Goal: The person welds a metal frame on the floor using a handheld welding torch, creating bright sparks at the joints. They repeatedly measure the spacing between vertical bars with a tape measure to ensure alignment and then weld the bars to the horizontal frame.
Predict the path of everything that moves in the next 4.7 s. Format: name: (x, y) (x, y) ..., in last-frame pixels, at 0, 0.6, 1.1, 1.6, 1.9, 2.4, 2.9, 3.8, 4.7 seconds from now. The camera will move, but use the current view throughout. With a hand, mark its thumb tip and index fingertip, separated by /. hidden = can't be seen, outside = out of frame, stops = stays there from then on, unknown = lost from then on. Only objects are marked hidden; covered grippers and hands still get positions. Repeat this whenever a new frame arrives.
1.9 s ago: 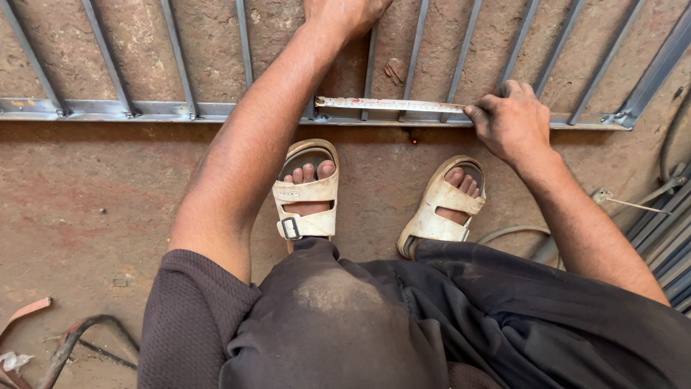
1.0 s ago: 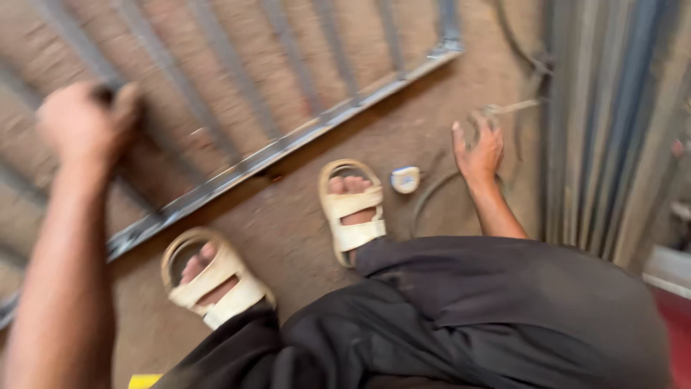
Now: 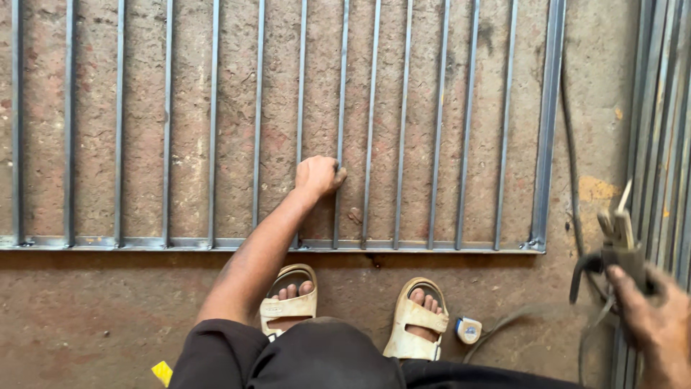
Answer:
welding electrode holder: (626, 265) (471, 243) (421, 251) (409, 241) (408, 243) (403, 245) (402, 243) (415, 247) (402, 223)
right hand: (617, 274)/(624, 270) (480, 246)/(478, 240) (432, 257)/(426, 253) (418, 237)/(410, 249) (417, 244)/(409, 249) (412, 249)/(407, 253) (411, 251)/(405, 252) (417, 235)/(408, 248) (418, 234)/(408, 234)

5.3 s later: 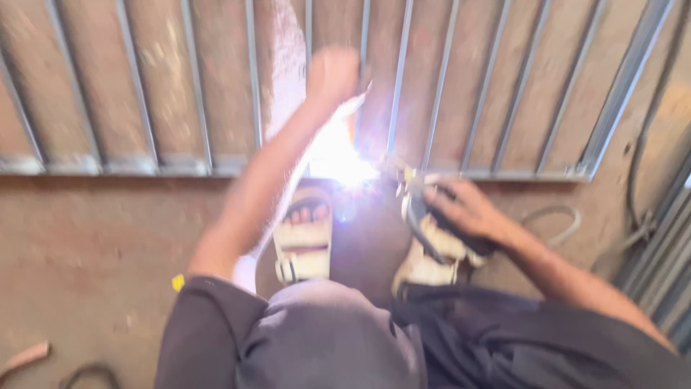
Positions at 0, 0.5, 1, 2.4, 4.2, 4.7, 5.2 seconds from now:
blue and white tape measure: (477, 255) (477, 255) (477, 255) (477, 255) (566, 172) (540, 177) (536, 176)
welding electrode holder: (437, 205) (445, 209) (446, 209) (607, 235) (572, 202) stops
thin steel bar: (398, 81) (398, 81) (398, 81) (398, 81) (397, 108) (406, 107) (415, 106)
left hand: (366, 68)/(350, 72) (372, 76)/(357, 77) (372, 75)/(356, 79) (366, 72)/(350, 71) (399, 62)/(380, 63) unknown
right hand: (427, 195)/(417, 191) (431, 186)/(410, 192) (434, 185)/(417, 202) (593, 233)/(621, 235) (551, 169)/(555, 168) (523, 177)/(532, 177) (519, 175)/(528, 174)

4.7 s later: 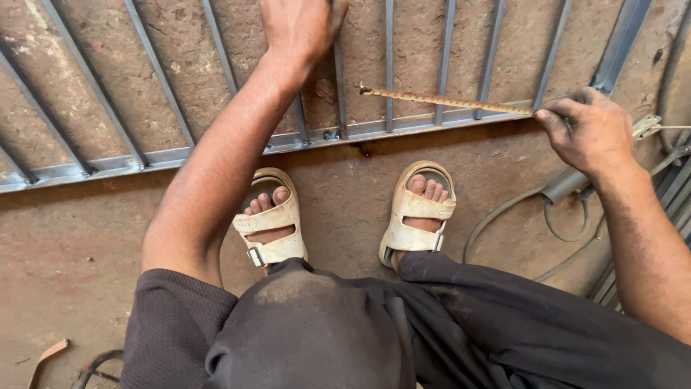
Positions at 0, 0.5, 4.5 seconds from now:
blue and white tape measure: (561, 117) (554, 117) (495, 115)
right hand: (540, 117)/(553, 115) (534, 117)/(547, 114) (477, 118)/(487, 117)

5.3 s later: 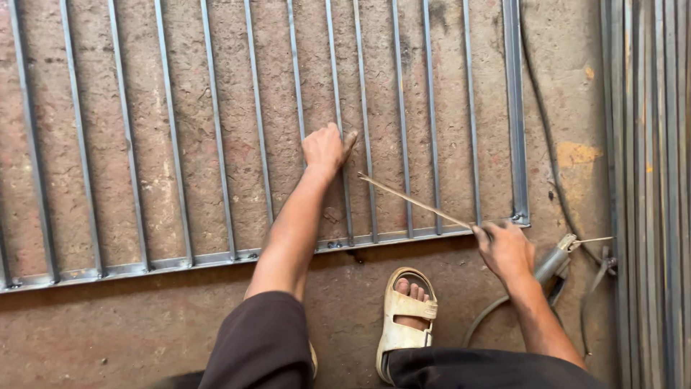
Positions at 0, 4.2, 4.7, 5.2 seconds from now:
blue and white tape measure: (489, 234) (453, 205) (457, 208) (484, 271)
thin steel bar: (339, 121) hidden hidden (350, 177)
right hand: (475, 231)/(481, 231) (441, 207)/(446, 204) (444, 211)/(449, 207) (486, 263)/(497, 250)

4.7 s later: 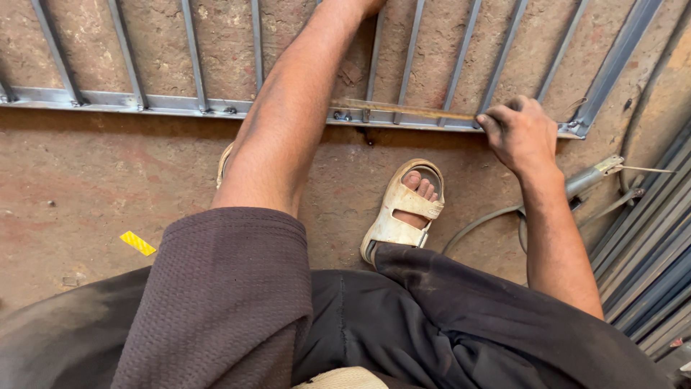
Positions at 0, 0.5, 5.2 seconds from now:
blue and white tape measure: (497, 120) (490, 199) hidden
welding electrode holder: (586, 179) (586, 179) (424, 186)
thin steel bar: hidden (390, 33) (338, 68)
right hand: (480, 120)/(487, 116) (499, 192)/(517, 182) (428, 171)/(410, 159)

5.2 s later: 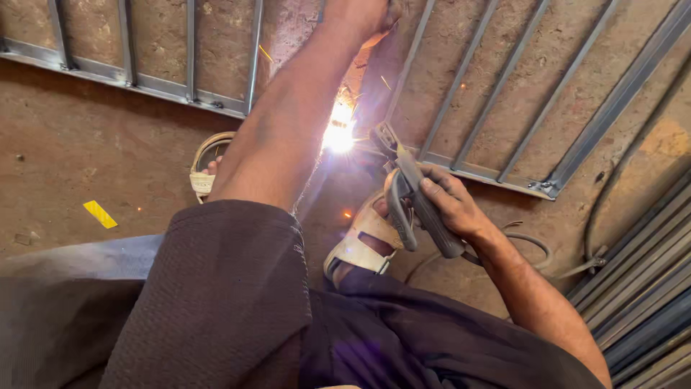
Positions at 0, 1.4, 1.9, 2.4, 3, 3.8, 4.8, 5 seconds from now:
blue and white tape measure: hidden (477, 216) (477, 216) (468, 225) (467, 216) (451, 207) (451, 211) (459, 208)
welding electrode holder: (421, 194) (569, 173) (588, 243) (540, 247) stops
thin steel bar: (364, 70) hidden hidden (394, 99) stops
thin steel bar: (408, 65) (408, 65) (408, 65) (408, 65) (420, 78) outside outside (429, 53)
right hand: (424, 182)/(407, 170) (555, 192)/(581, 178) (572, 242)/(600, 242) (453, 225)/(483, 205) (467, 208)/(475, 194) (446, 201)/(462, 179) (446, 204)/(460, 187) (453, 199)/(470, 180)

